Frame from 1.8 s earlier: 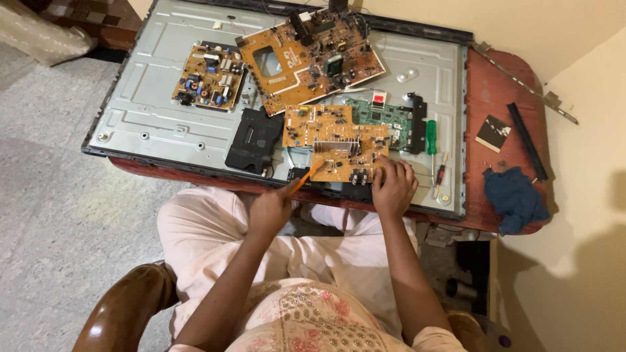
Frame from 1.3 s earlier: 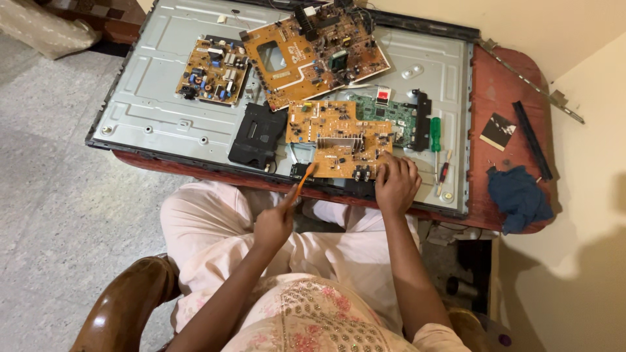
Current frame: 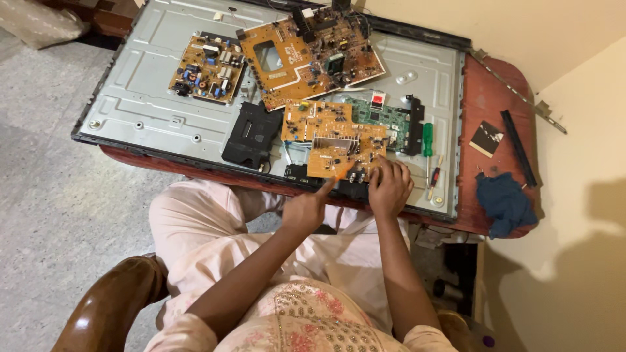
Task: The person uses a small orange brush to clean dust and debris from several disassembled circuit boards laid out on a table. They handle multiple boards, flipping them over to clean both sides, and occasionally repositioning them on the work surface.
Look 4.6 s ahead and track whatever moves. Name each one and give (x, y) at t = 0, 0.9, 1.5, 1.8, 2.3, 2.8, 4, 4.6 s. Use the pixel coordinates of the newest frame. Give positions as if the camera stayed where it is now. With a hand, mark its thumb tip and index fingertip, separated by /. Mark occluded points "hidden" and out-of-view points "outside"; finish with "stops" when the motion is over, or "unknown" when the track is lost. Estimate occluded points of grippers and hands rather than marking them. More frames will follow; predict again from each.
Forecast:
orange toothbrush: (334, 179) (349, 165) (336, 168) (339, 169) (339, 172) (316, 167) (329, 167) (331, 182)
left hand: (322, 199)/(332, 177) (322, 169)/(345, 160) (306, 176)/(328, 164) (316, 175)/(338, 164) (310, 184)/(330, 170) (288, 175)/(309, 164) (302, 183)/(324, 164) (311, 203)/(325, 181)

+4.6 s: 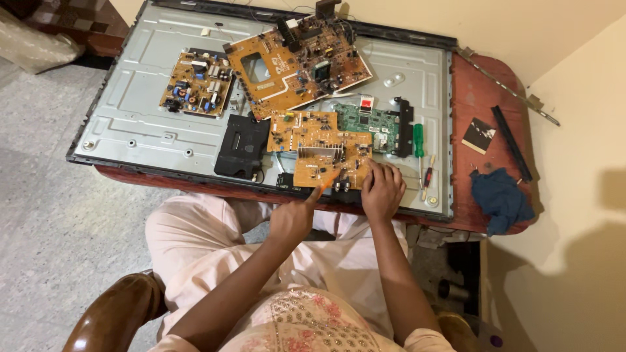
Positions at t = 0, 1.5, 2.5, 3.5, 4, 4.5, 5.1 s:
orange toothbrush: (324, 187) (332, 175) (280, 154) (318, 137) (305, 131) (297, 132) (299, 131)
left hand: (305, 208)/(318, 186) (307, 183)/(325, 172) (271, 177)/(278, 156) (297, 127)/(314, 129) (281, 137)/(300, 130) (282, 146)/(293, 130) (292, 151)/(293, 135)

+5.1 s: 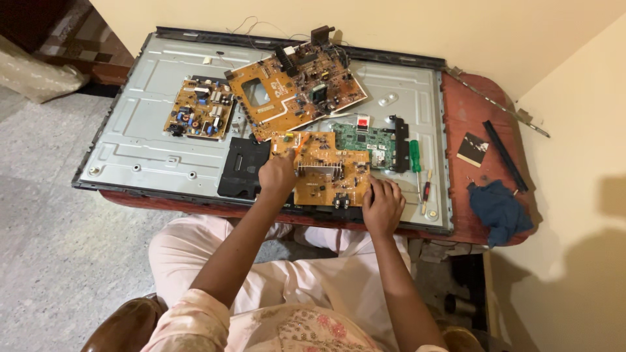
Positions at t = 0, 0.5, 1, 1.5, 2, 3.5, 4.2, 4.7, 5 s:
orange toothbrush: (296, 150) (297, 150) (276, 151) (273, 171) (277, 170) (276, 165) (317, 154) (290, 150) (239, 145)
left hand: (290, 169)/(291, 153) (292, 161)/(290, 157) (271, 158)/(275, 156) (267, 185)/(271, 171) (264, 189)/(274, 166) (261, 178)/(272, 163) (298, 147)/(312, 150) (275, 145)/(285, 148) (231, 167)/(225, 150)

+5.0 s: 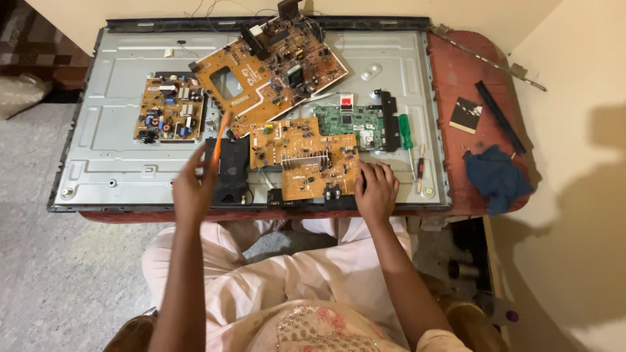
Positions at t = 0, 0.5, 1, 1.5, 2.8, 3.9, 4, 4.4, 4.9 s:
orange toothbrush: (218, 145) (315, 211) (371, 194) (363, 198) (374, 199) (349, 200) (346, 189) (350, 194) (350, 188)
left hand: (213, 169)/(204, 152) (332, 233)/(331, 222) (274, 239)/(279, 237) (280, 251)/(283, 247) stops
right hand: (360, 176)/(361, 162) (332, 243)/(336, 213) (382, 213)/(383, 199) (372, 218)/(370, 202) (381, 220)/(379, 203) (357, 222)/(355, 205) (355, 209)/(352, 192) (358, 217)/(355, 199) (355, 203)/(352, 186)

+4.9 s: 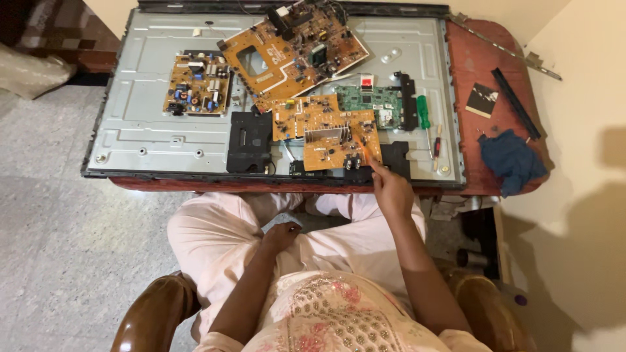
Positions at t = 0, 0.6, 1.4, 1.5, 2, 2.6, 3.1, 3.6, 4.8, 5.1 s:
orange toothbrush: (370, 159) (383, 161) (377, 166) (370, 168) (403, 163) (410, 147) (408, 149) (405, 141) (409, 152) (410, 155)
stepped orange circuit board with heatsink and green underside: (327, 131) (327, 131) (327, 131) (327, 131) (327, 131) (327, 131) (329, 131) (341, 84) (306, 117) (315, 116)
left hand: (299, 229)/(300, 226) (300, 229)/(301, 228) (301, 230)/(302, 227) (303, 227)/(303, 226) (299, 230)/(301, 221) (302, 196)/(303, 187) (329, 174)/(336, 131) (331, 119)/(315, 71) (304, 166)/(309, 159) (301, 174)/(304, 162)
right hand: (374, 174)/(371, 158) (391, 185)/(390, 167) (386, 189)/(384, 172) (379, 192)/(378, 174) (406, 188)/(410, 169) (413, 154)/(414, 145) (412, 156)/(413, 146) (412, 154)/(414, 143) (363, 108)/(361, 102) (366, 105)/(368, 96)

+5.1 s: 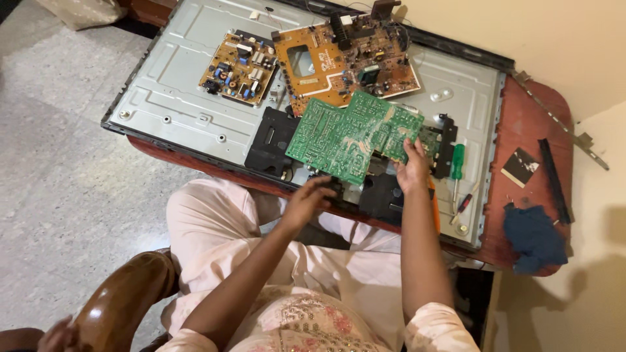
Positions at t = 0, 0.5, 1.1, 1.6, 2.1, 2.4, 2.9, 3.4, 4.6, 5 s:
orange toothbrush: (435, 205) (435, 205) (435, 205) (435, 205) (437, 197) (432, 194) (340, 217) (339, 195) (332, 180) (306, 171)
stepped orange circuit board with heatsink and green underside: (352, 135) (352, 136) (354, 138) (346, 144) (346, 148) (346, 148) (346, 148) (346, 148) (350, 141) (349, 140)
left hand: (322, 190)/(328, 178) (306, 161)/(288, 143) (299, 162)/(290, 146) (298, 166)/(286, 145) (308, 209)/(309, 197) (338, 227)/(343, 217) (315, 201)/(320, 203) (324, 213)/(320, 202) (315, 198)/(313, 195) (290, 189)/(291, 188)
right hand: (407, 141)/(411, 132) (402, 139)/(412, 132) (407, 152)/(423, 139) (445, 240)/(457, 226) (440, 232)/(447, 221) (422, 235)/(432, 224) (326, 222)/(323, 212) (336, 205)/(336, 195) (362, 187)/(361, 176) (363, 186)/(361, 175)

